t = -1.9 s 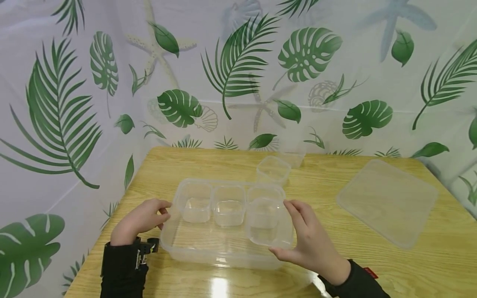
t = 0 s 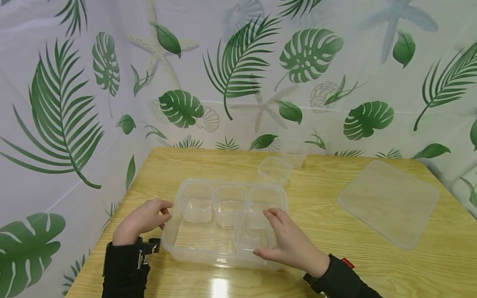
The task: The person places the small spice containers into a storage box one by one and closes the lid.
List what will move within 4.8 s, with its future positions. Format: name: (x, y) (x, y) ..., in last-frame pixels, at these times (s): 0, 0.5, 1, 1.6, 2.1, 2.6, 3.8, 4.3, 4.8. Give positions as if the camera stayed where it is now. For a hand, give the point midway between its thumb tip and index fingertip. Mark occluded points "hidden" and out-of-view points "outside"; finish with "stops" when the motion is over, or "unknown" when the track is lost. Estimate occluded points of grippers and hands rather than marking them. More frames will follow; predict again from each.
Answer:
small clear plastic container: (256, 232) (256, 233) (255, 234) (254, 234) (256, 236) (255, 236) (254, 237) (253, 237) (238, 238)
right hand: (264, 223) (264, 224) (263, 224) (262, 224) (260, 229) (261, 231) (273, 229) (271, 233) (256, 236)

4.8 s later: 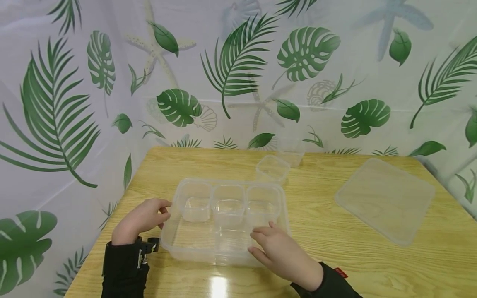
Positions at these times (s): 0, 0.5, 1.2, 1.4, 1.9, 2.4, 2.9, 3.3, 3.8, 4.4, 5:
small clear plastic container: (237, 236) (220, 234) (199, 232) (193, 230) (187, 230) stops
right hand: (255, 234) (240, 238) (221, 238) (217, 238) (211, 239) (211, 240) (231, 229) (260, 204) (278, 177) (283, 168) (283, 169)

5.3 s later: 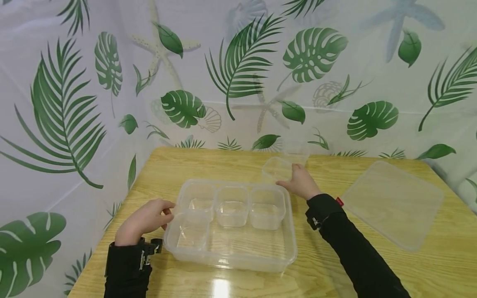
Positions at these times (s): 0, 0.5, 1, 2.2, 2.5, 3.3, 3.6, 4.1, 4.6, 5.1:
small clear plastic container: (279, 172) (285, 169) (287, 168) (255, 228) (255, 231) (255, 237) (254, 237) (253, 238) (249, 239) (248, 240)
right hand: (289, 171) (295, 168) (299, 171) (272, 224) (270, 226) (268, 229) (268, 229) (266, 231) stops

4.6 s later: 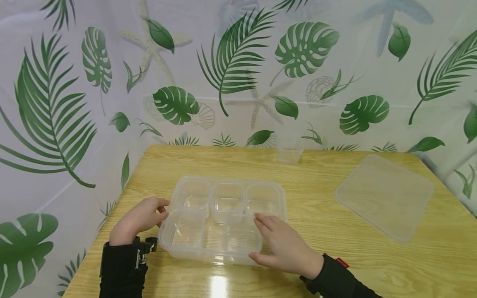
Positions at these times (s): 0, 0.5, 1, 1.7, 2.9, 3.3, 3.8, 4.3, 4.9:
small clear plastic container: (244, 234) (241, 236) (239, 236) (232, 236) (227, 234) stops
right hand: (258, 228) (259, 227) (262, 234) (261, 235) (258, 235) (257, 235) (258, 236) (264, 228) (295, 165)

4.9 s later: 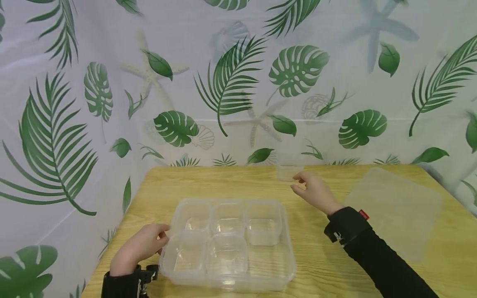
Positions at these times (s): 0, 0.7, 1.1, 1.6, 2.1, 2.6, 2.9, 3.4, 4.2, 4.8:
small clear plastic container: (289, 166) (289, 167) (288, 168) (292, 174) (297, 182) (298, 184) (299, 184) (299, 184) (300, 176) (285, 205)
right hand: (295, 181) (302, 170) (299, 170) (300, 172) (300, 179) (298, 178) (303, 175) (305, 176) (307, 172) (295, 200)

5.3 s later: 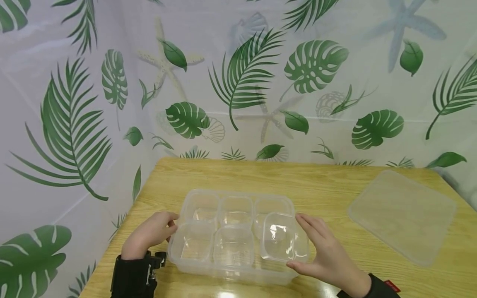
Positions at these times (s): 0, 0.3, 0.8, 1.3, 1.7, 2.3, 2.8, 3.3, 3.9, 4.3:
small clear plastic container: (285, 238) (283, 240) (279, 247) (278, 248) stops
right hand: (293, 231) (291, 233) (287, 238) (286, 237) (285, 238) (285, 238) (285, 239) (286, 239) (298, 234) (334, 230)

